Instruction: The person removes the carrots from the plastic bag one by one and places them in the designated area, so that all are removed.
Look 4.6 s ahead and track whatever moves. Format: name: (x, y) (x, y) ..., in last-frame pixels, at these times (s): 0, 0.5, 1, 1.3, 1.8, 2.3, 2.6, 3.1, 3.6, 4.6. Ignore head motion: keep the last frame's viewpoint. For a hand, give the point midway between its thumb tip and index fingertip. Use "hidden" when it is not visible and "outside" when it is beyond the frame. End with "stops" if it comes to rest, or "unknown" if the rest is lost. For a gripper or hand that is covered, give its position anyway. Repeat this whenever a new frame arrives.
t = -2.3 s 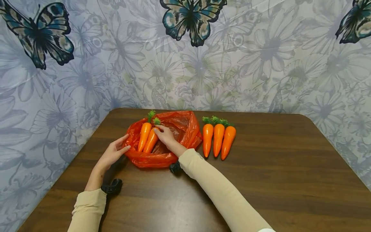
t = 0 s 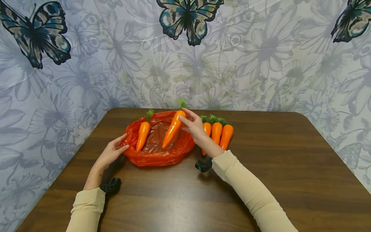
orange toy carrot: (174, 126) (199, 125) (219, 127) (229, 130) (238, 134) (237, 138) stops
right hand: (181, 112) (206, 112) (226, 115) (236, 116) (245, 122) (243, 126) (241, 127) (241, 128) (243, 128) (188, 109)

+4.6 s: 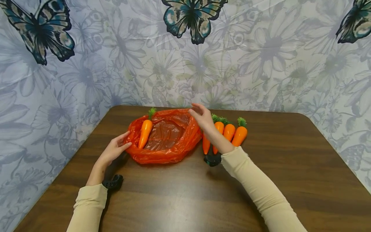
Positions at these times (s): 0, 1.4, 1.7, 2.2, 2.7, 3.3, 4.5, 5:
orange toy carrot: (145, 132) (146, 133) (148, 132) (150, 132) (152, 129) (158, 123) (194, 125) (211, 124)
right hand: (190, 107) (144, 126) (145, 125) (147, 124) (151, 121) (158, 116) (196, 116) (214, 115)

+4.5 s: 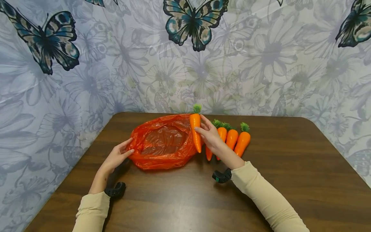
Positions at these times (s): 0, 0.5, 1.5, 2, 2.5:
orange toy carrot: (196, 130) (213, 129) (250, 136) (256, 146) (254, 148)
right hand: (198, 121) (216, 120) (255, 127) (261, 136) (258, 139)

